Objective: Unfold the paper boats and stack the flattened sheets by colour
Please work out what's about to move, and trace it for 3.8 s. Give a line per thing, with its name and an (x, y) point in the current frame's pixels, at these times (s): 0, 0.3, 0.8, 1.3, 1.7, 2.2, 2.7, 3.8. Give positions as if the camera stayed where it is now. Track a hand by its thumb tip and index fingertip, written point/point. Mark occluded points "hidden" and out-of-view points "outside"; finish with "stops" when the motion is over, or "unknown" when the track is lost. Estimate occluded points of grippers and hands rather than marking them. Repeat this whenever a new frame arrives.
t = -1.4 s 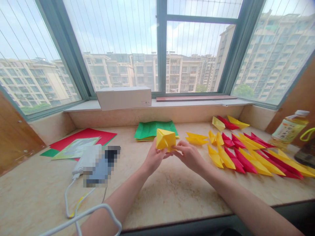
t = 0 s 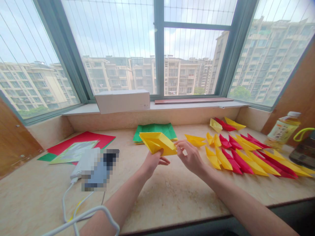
bright yellow paper boat / sheet: (158, 143) (162, 138) (169, 144) (167, 145) (172, 154) (171, 151) (172, 161) (176, 146)
left hand: (165, 149)/(167, 147) (160, 144)/(161, 143) (164, 149)/(168, 145) (162, 145)/(167, 143) (165, 145)/(173, 152) (159, 140)/(165, 141) (167, 146)/(175, 151) (164, 148)/(169, 149)
right hand: (179, 148)/(176, 149) (186, 137)/(184, 139) (182, 141)/(180, 141) (174, 153)/(168, 149) (175, 150)/(170, 149) (178, 142)/(174, 145) (173, 149)/(168, 150) (185, 140)/(178, 140)

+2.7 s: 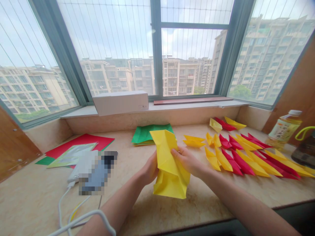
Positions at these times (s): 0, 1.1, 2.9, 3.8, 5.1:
bright yellow paper boat / sheet: (170, 164) (174, 148) (170, 145) (169, 158) (165, 154)
left hand: (165, 148)/(173, 152) (162, 150)/(167, 151) (147, 141)/(150, 139) (145, 141)/(147, 137) (136, 136)/(139, 135)
right hand: (171, 151)/(166, 152) (183, 141)/(177, 141) unknown

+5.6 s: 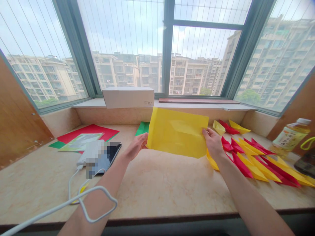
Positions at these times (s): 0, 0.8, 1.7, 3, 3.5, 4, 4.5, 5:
bright yellow paper boat / sheet: (178, 132) (168, 121) (168, 123) (158, 129) (157, 131) stops
left hand: (148, 134)/(153, 136) (145, 133)/(148, 133) (148, 134)/(149, 135) (147, 134)/(148, 133) (149, 132)/(147, 128) (151, 132)/(149, 128) (154, 132)/(154, 128) (155, 132)/(155, 128)
right hand: (202, 130)/(200, 128) (190, 138)/(187, 140) (196, 134)/(192, 131) (158, 131)/(162, 130) (157, 133)/(160, 130) (158, 131)/(161, 128) (158, 130)/(163, 126) (157, 131)/(158, 128)

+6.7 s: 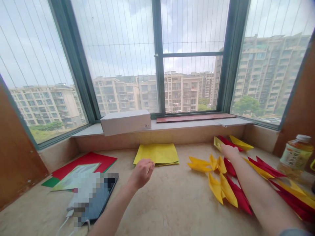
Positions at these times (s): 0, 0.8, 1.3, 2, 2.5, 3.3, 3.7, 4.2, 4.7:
pale yellow paper boat / sheet: hidden (149, 164) (156, 169) (159, 171) (157, 172) (159, 172) (154, 176) (154, 178) (156, 181)
left hand: (154, 165)/(156, 170) (149, 173)/(151, 163) (155, 176)/(151, 160) (160, 179)/(159, 167) (155, 174)/(157, 169) (157, 175)/(159, 169) (142, 168)/(156, 166) (143, 168)/(157, 166) (145, 168)/(160, 173)

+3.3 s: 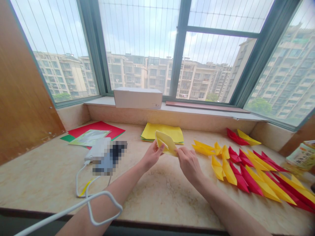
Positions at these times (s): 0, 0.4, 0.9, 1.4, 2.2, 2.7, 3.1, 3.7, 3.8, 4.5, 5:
pale yellow paper boat / sheet: (166, 143) (163, 145) (163, 146) (164, 148) (162, 152) (162, 148) (167, 154) (169, 150) (170, 147) (165, 145) (163, 145)
left hand: (166, 144)/(167, 141) (152, 137)/(164, 138) (153, 137)/(165, 139) (154, 138)/(167, 146) (162, 143)/(163, 143) (160, 142)/(162, 140) (164, 147)/(165, 144) (165, 149)/(167, 144) (162, 147)/(166, 143) (157, 140)/(161, 141) (156, 140)/(158, 140)
right hand: (182, 154)/(176, 153) (182, 154)/(175, 151) (180, 154)/(175, 154) (180, 164)/(173, 167) (166, 180)/(155, 179) (173, 166)/(163, 161) (176, 157)/(171, 149) (178, 156)/(175, 144) (178, 155)/(176, 142) (179, 156)/(174, 146) (176, 160)/(173, 147)

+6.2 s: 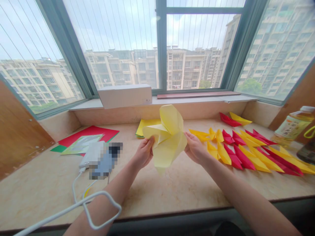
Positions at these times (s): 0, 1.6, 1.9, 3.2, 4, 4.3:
pale yellow paper boat / sheet: (166, 138) (170, 154) (168, 157) (164, 159) (173, 137) (169, 146)
left hand: (156, 137)/(161, 136) (158, 144)/(160, 147) (158, 144)/(161, 148) (162, 150)/(163, 145) (149, 135)/(152, 137) (143, 131)/(145, 132)
right hand: (183, 134)/(174, 136) (190, 134)/(184, 133) (190, 134)/(183, 134) (181, 144)/(173, 146) (197, 127)/(193, 123) (190, 136)/(185, 127)

